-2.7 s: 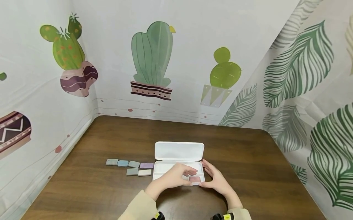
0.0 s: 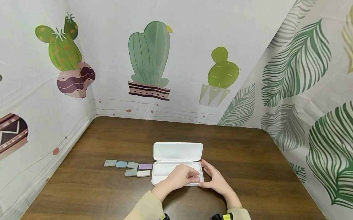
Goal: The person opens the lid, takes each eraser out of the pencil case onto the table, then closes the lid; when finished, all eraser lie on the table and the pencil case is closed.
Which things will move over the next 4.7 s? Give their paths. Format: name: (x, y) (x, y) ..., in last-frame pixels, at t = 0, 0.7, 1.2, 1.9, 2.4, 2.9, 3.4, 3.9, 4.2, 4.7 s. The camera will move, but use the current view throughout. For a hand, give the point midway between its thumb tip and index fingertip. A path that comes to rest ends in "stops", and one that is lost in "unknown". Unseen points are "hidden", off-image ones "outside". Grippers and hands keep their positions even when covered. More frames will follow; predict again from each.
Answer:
pink eraser: (195, 180) (195, 179) (194, 179) (189, 174) (166, 171) (141, 165) (123, 167) (117, 172) stops
left hand: (200, 178) (199, 178) (199, 178) (190, 171) (168, 167) (142, 161) (123, 163) (117, 168) (120, 169) (121, 166)

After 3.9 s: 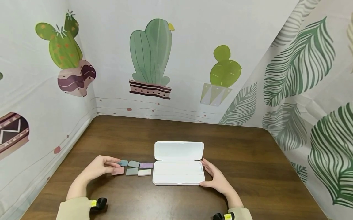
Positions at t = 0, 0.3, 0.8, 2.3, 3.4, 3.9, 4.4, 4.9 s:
left hand: (118, 167) (121, 168) (122, 165) (133, 159) (154, 147) (158, 145) (158, 146) (158, 150)
right hand: (201, 171) (201, 171) (201, 171) (202, 171) (205, 158) (204, 146) (202, 147) (204, 151)

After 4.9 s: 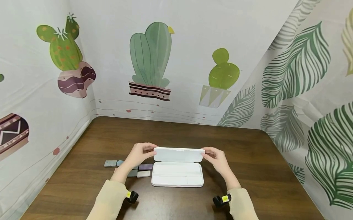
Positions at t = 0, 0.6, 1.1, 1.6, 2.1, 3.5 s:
left hand: (158, 151) (157, 157) (157, 163) (158, 168) (160, 171) (161, 172)
right hand: (203, 153) (204, 163) (203, 167) (202, 169) (200, 173) (199, 173)

